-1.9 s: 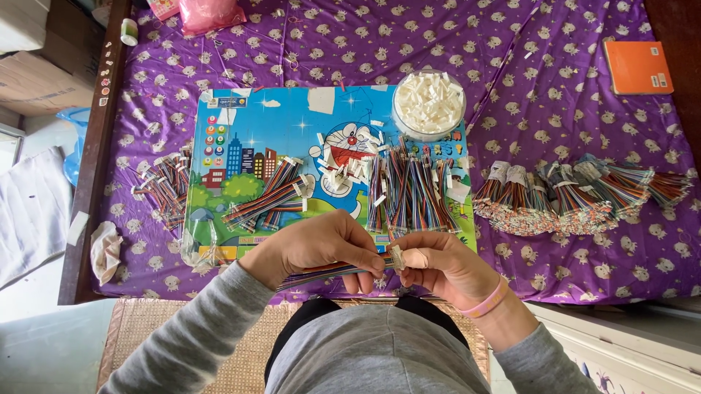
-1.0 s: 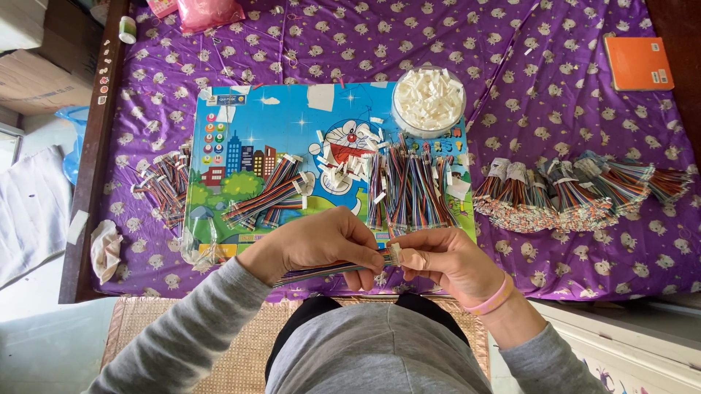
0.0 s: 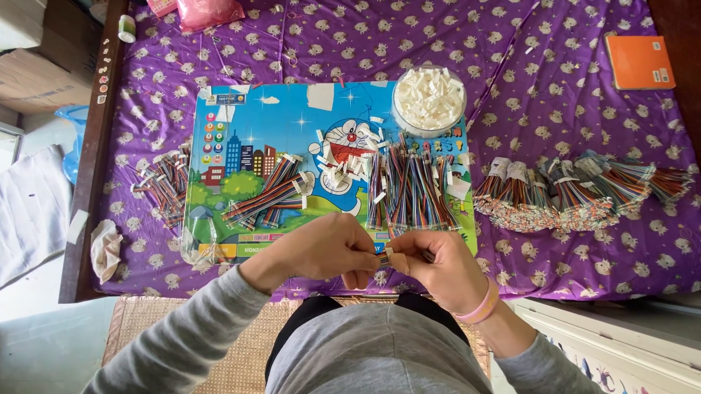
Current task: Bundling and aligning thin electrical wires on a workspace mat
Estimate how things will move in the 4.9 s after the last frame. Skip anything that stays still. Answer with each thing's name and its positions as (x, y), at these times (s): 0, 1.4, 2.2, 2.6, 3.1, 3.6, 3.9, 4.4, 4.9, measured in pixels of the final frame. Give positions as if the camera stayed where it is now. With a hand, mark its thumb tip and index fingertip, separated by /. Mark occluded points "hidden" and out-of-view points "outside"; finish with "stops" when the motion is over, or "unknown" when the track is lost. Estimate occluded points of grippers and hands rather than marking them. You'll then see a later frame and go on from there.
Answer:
multicolored wire ribbon: (361, 262) (362, 254) (277, 213) stops
multicolored wire ribbon: hidden hidden (410, 191) (409, 187) (389, 189) (379, 244) (383, 263) (380, 277) (379, 271)
left hand: (375, 264)/(374, 279) (377, 236)/(373, 247) (333, 203)/(334, 193) (408, 212)/(417, 230) (410, 214)/(413, 218) (399, 197)/(406, 206) (411, 231)/(414, 235) (417, 244)/(413, 254) (415, 236)/(416, 250)
right hand: (386, 259)/(384, 253) (394, 245)/(389, 239) (398, 224)/(408, 228) (402, 231)/(400, 242) (397, 244)/(403, 265) (421, 220)/(410, 240) (407, 199)/(404, 216) (400, 206)/(393, 216) (406, 203)/(399, 220)

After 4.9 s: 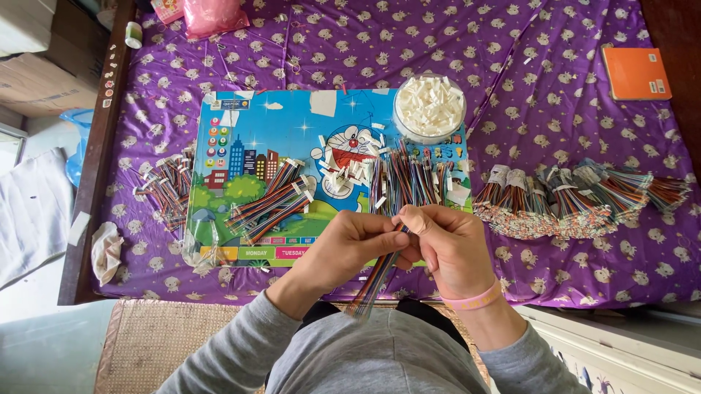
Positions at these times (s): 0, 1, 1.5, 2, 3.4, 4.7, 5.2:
multicolored wire ribbon: (379, 273) (346, 269) (341, 266) (336, 270) (367, 240) (324, 223) (282, 211)
handful of small white connectors: (346, 175) (346, 175) (346, 175) (346, 175) (346, 175) (346, 175) (431, 161)
left hand: (414, 238)/(415, 252) (391, 264)/(393, 268) (390, 264)/(390, 267) (389, 265)/(387, 270) (377, 246)/(374, 267) (323, 238)/(320, 218) (326, 233)/(325, 217)
right hand: (406, 206)/(398, 223) (393, 255)/(384, 247) (415, 250)/(402, 240) (411, 257)/(399, 246) (385, 247)/(384, 239) (350, 189)/(355, 152) (389, 167)/(392, 171)

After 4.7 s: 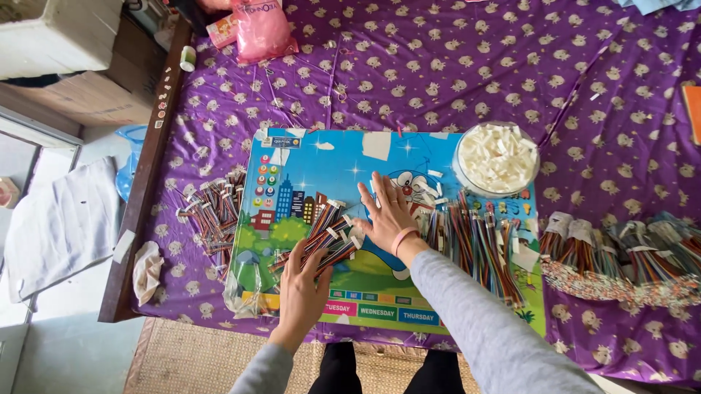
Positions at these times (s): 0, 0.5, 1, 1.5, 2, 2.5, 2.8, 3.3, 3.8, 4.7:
multicolored wire ribbon: (329, 258) (287, 246) stops
multicolored wire ribbon: hidden hidden hidden (439, 233) (416, 218) (421, 216) (417, 216) (395, 240) (393, 292) (371, 292)
handful of small white connectors: (410, 202) (430, 200) (475, 196) hidden hidden hidden hidden hidden hidden hidden
left hand: (328, 268)/(325, 249) (330, 264)/(330, 248) (341, 253)/(343, 243) (386, 245)/(389, 244) (416, 240)/(424, 237) (424, 251)/(409, 272) (426, 257)/(435, 254) (387, 202)/(403, 208) (435, 254)/(434, 264) (411, 271)/(413, 280)
right hand: (355, 219)/(360, 183) (393, 198)/(396, 202) (484, 159)/(476, 178) (441, 261)/(449, 254) (439, 244)/(443, 260) (419, 267)/(409, 271) (413, 278)/(404, 279) (414, 296)/(422, 315) (436, 230)/(423, 240) (423, 239)/(407, 223)

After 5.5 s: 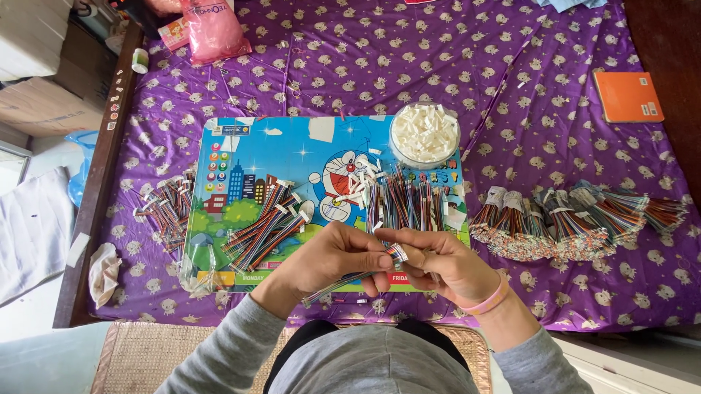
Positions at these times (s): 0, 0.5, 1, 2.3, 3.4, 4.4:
multicolored wire ribbon: (346, 278) (338, 277) (337, 273) (350, 280) (379, 269) (374, 252)
left hand: (393, 265)/(393, 273) (384, 267)/(386, 273) (387, 266)/(387, 272) (387, 267)/(386, 279) (379, 267)/(386, 280) (382, 258)/(376, 274)
right hand: (405, 253)/(384, 234) (410, 254)/(400, 249) (410, 259)/(398, 250) (404, 263)/(399, 257) (391, 267)/(393, 264) (396, 256)/(395, 251)

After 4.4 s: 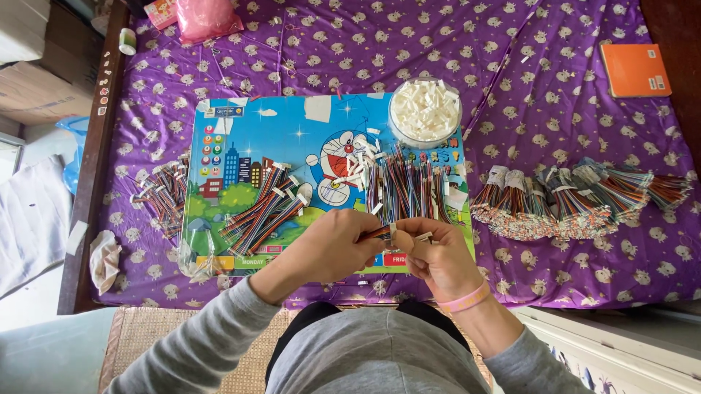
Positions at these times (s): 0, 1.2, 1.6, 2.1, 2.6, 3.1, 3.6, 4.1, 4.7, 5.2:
multicolored wire ribbon: (372, 234) (260, 192) (252, 182) stops
multicolored wire ribbon: hidden hidden (427, 212) (415, 198) (377, 186) (378, 184) (376, 192) (360, 237) (371, 276) (369, 291)
left hand: (382, 241)/(376, 257) (336, 217)/(336, 217) (340, 211)/(340, 198) (399, 211)/(404, 216) (410, 224)/(414, 222) (406, 214)/(411, 230) (394, 205)/(407, 214) (369, 174)/(379, 182) (398, 232)/(395, 242) (397, 237)/(395, 246)
right hand: (396, 238)/(395, 234) (427, 221)/(425, 228) (427, 253)/(433, 249) (416, 230)/(406, 249) (393, 235)/(399, 260) (399, 239)/(402, 255) (395, 248)/(405, 269) (414, 247)/(399, 253) (399, 207)/(391, 211) (408, 215)/(389, 216)

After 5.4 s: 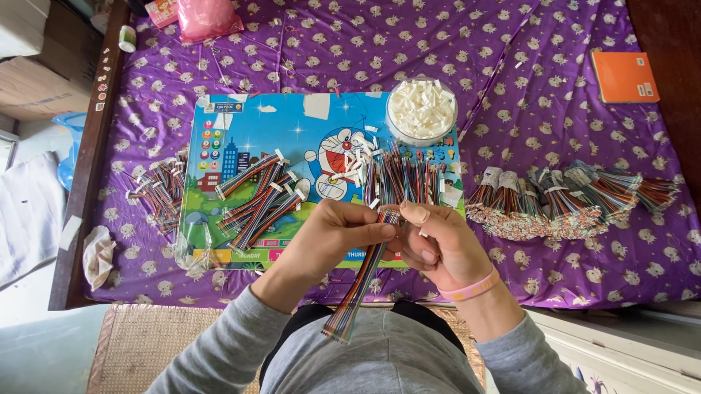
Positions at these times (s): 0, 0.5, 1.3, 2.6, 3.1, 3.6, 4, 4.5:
multicolored wire ribbon: (361, 280) (353, 267) (348, 278) (337, 275) (334, 278) (327, 271) stops
handful of small white connectors: hidden hidden (410, 248) hidden hidden (429, 269) hidden hidden
left hand: (391, 229)/(385, 241) (391, 226)/(392, 236) (391, 253)/(391, 265) (382, 249)/(382, 258) (382, 257)/(384, 262) (375, 263)/(375, 268) stops
right hand: (401, 204)/(390, 230) (403, 206)/(389, 220) (399, 226)/(391, 220) (389, 248)/(386, 243) (386, 252)/(377, 239) (400, 251)/(389, 240) stops

